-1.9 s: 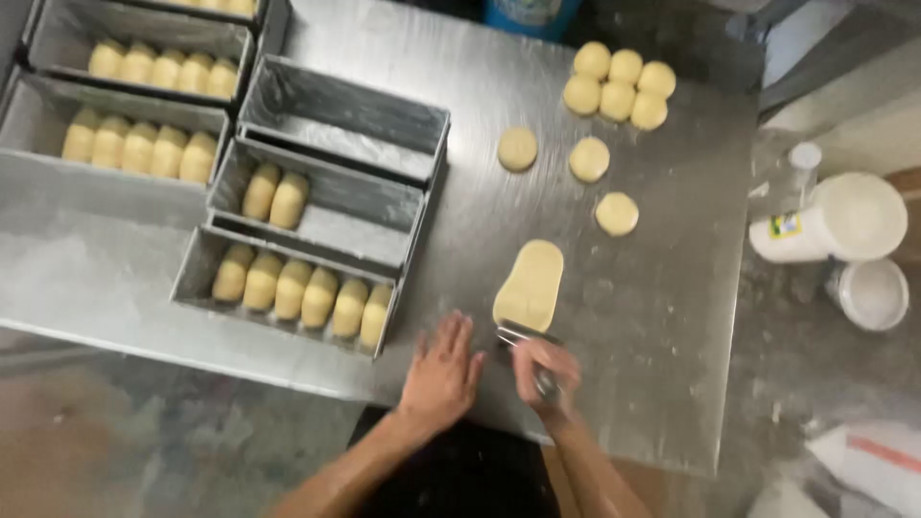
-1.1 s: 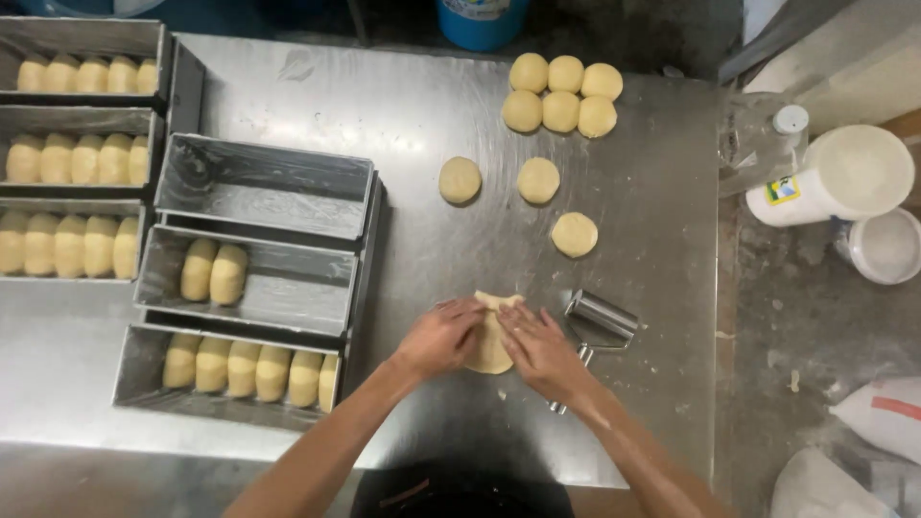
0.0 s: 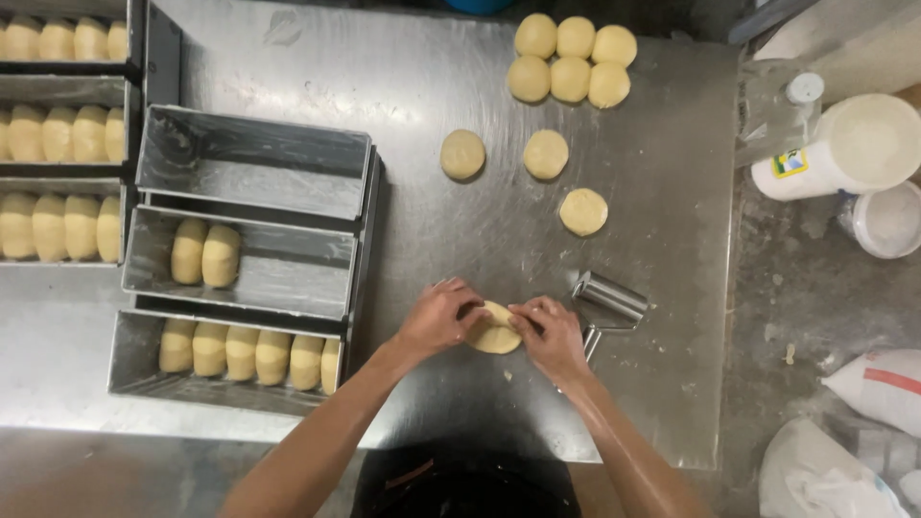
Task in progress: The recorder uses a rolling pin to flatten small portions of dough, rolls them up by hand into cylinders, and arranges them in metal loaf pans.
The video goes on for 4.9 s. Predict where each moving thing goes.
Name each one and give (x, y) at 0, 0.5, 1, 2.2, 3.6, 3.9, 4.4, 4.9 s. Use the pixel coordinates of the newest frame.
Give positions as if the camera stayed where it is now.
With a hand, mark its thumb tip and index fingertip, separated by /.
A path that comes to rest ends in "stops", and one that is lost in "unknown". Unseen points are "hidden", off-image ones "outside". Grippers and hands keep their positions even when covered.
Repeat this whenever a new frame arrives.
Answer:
steel hand rolling pin: (607, 308) (607, 308) (607, 308) (607, 308) (607, 308) (613, 329) (596, 352) (494, 278)
portion of yellow dough: (495, 328) (495, 334) (495, 342) (361, 350) (255, 260) stops
portion of yellow dough: (462, 154) (462, 154) (462, 154) (462, 154) (462, 154) (469, 179) (496, 325) (484, 320)
left hand: (485, 315)/(481, 305) (478, 337)/(478, 315) (479, 352)/(480, 327) (306, 357)/(309, 323) (479, 196)/(462, 143) (488, 195)/(487, 165) (524, 375)/(503, 328) (516, 387)/(504, 339)
right hand: (508, 324)/(510, 311) (511, 341)/(517, 319) (506, 359)/(513, 329) (357, 373)/(363, 344) (561, 382)/(582, 339) (598, 393)/(610, 363) (590, 355)/(592, 363) (502, 270)/(501, 295)

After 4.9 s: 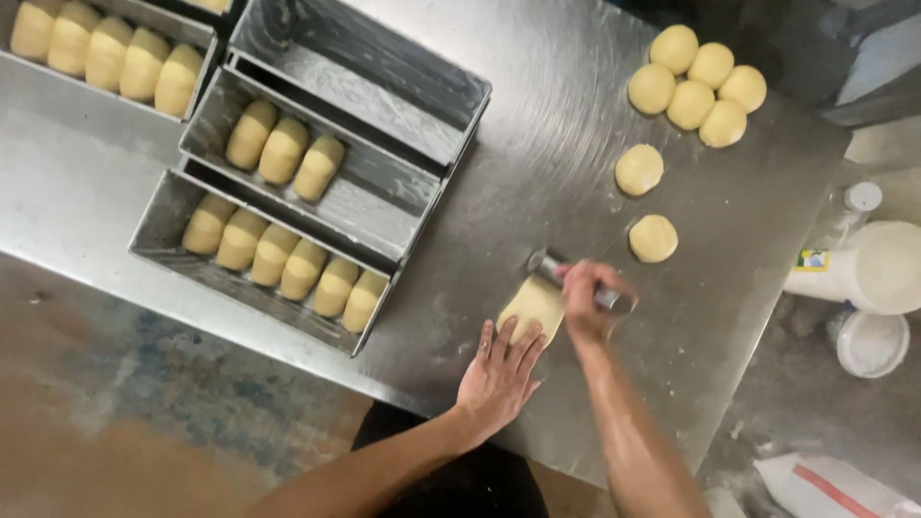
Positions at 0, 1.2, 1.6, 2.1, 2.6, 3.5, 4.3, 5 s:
steel hand rolling pin: (568, 276) (526, 347) (635, 348) (650, 342) stops
portion of yellow dough: (531, 311) (541, 317) (541, 317) (549, 317) (546, 328) (535, 340) (536, 344) (523, 357)
left hand: (537, 384)/(541, 335) (460, 411)/(462, 361) (506, 398)/(527, 355) (549, 296)/(566, 262) (537, 315)/(552, 280) (529, 348)/(525, 320) (528, 353)/(532, 318) (515, 370)/(511, 341)
right hand: (578, 271)/(567, 294) (519, 363)/(508, 380) (590, 390)/(611, 360) (565, 309)/(577, 274) (548, 316)/(563, 291) (544, 334)/(550, 327) (530, 358)/(537, 324) (523, 373)/(531, 346)

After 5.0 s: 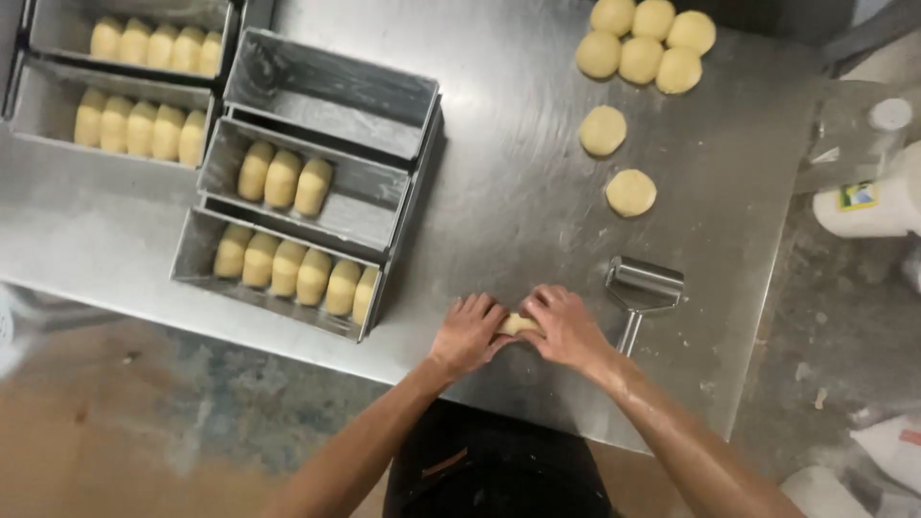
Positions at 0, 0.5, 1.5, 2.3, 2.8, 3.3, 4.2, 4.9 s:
steel hand rolling pin: (643, 291) (643, 291) (643, 291) (643, 291) (643, 324) (626, 311) (544, 233) (529, 279)
portion of yellow dough: (517, 325) (493, 345) (330, 197) (341, 201) stops
portion of yellow dough: (630, 191) (630, 191) (630, 191) (630, 191) (597, 218) (538, 268) (525, 263) (530, 257)
left hand: (511, 339)/(503, 313) (470, 369)/(480, 380) (293, 172)/(299, 174) (576, 219)/(580, 195) (610, 249)/(616, 210) (562, 331)/(545, 280) (559, 346)/(546, 292) (489, 332)/(467, 290)
right hand: (516, 339)/(521, 314) (505, 356)/(504, 334) (335, 189)/(351, 191) (601, 348)/(625, 312) (625, 376)/(643, 346) (634, 312)/(632, 329) (547, 214)/(544, 235) (540, 298)/(535, 312)

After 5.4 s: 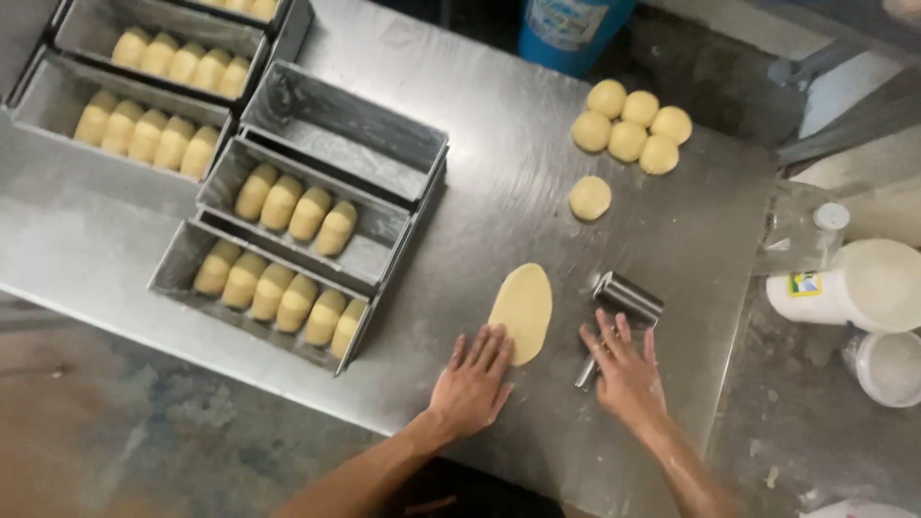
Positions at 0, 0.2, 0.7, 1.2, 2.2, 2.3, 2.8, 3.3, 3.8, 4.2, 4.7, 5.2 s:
portion of yellow dough: (521, 312) (532, 311) (527, 330) (529, 334) (523, 340) (519, 338) (493, 348) (385, 298) (400, 249) (399, 254) (403, 251) (392, 250)
left hand: (508, 386)/(505, 337) (520, 306)/(511, 268) (517, 295)/(513, 277) (522, 317)/(519, 306) (507, 345)/(508, 316) (504, 354)/(510, 320) (484, 369)/(471, 356) (381, 317)/(392, 305) (402, 254)/(387, 245) (400, 254)/(387, 241) (390, 246)/(377, 236) (393, 229)/(378, 237)
right hand: (606, 370)/(583, 329) (565, 313)/(561, 281) (543, 305)/(543, 298) (535, 325)/(539, 320) (516, 354)/(530, 330) (513, 359)/(530, 322) (501, 368)/(508, 341) (386, 348)/(401, 315) (429, 362)/(445, 345) (424, 366)/(439, 353) (448, 366)/(459, 350) (599, 370)/(612, 349)

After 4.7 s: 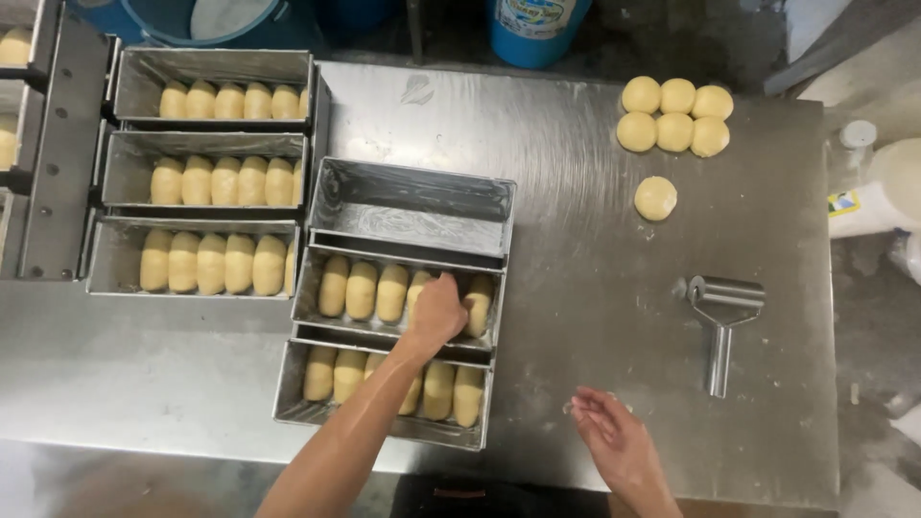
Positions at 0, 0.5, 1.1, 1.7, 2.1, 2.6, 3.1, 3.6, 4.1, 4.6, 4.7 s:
steel hand rolling pin: (727, 304) (727, 304) (718, 352) (707, 367) (615, 276) (618, 261) (623, 362) (686, 350) (723, 310) stops
portion of yellow dough: (655, 197) (655, 197) (672, 229) (608, 326) (599, 318) (602, 317) (610, 321) stops
left hand: (467, 305)/(449, 297) (485, 297)/(469, 308) (682, 243)/(688, 219) (642, 388)/(615, 340) (639, 384)/(616, 337) (643, 403)/(625, 355) (584, 447)/(560, 400) (623, 438)/(602, 398) (792, 473)/(813, 457) (830, 484)/(821, 451) (796, 425)/(785, 393)
right hand: (579, 416)/(580, 395) (727, 377)/(727, 351) (727, 407)/(734, 381) (729, 356)/(726, 383) (624, 264)/(623, 282) (630, 238)/(631, 260) (636, 351)/(632, 373) (685, 355)/(678, 358) (684, 342)/(672, 310) (648, 286)/(641, 264) (648, 281)/(640, 260)

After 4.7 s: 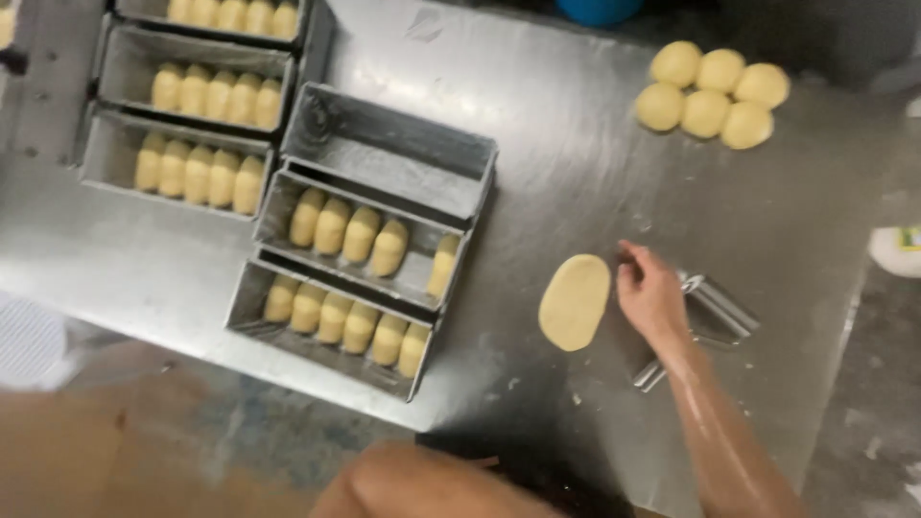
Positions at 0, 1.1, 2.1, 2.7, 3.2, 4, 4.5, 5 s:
portion of yellow dough: (574, 302) (576, 312) (571, 320) (561, 334) (543, 338) (430, 302) (402, 246) (406, 257)
left hand: (743, 450)/(743, 415) (560, 295)/(570, 275) (552, 317)/(557, 294) (543, 342)/(556, 312) (543, 397)/(541, 373) (359, 288)/(364, 284) (375, 241)/(384, 242) (398, 251)/(404, 241)
right hand: (623, 265)/(622, 242) (596, 311)/(602, 296) (576, 328)/(588, 310) (556, 351)/(570, 322) (547, 362)/(555, 321) (431, 309)/(442, 276) (397, 255)/(427, 251) (422, 291)/(443, 275)

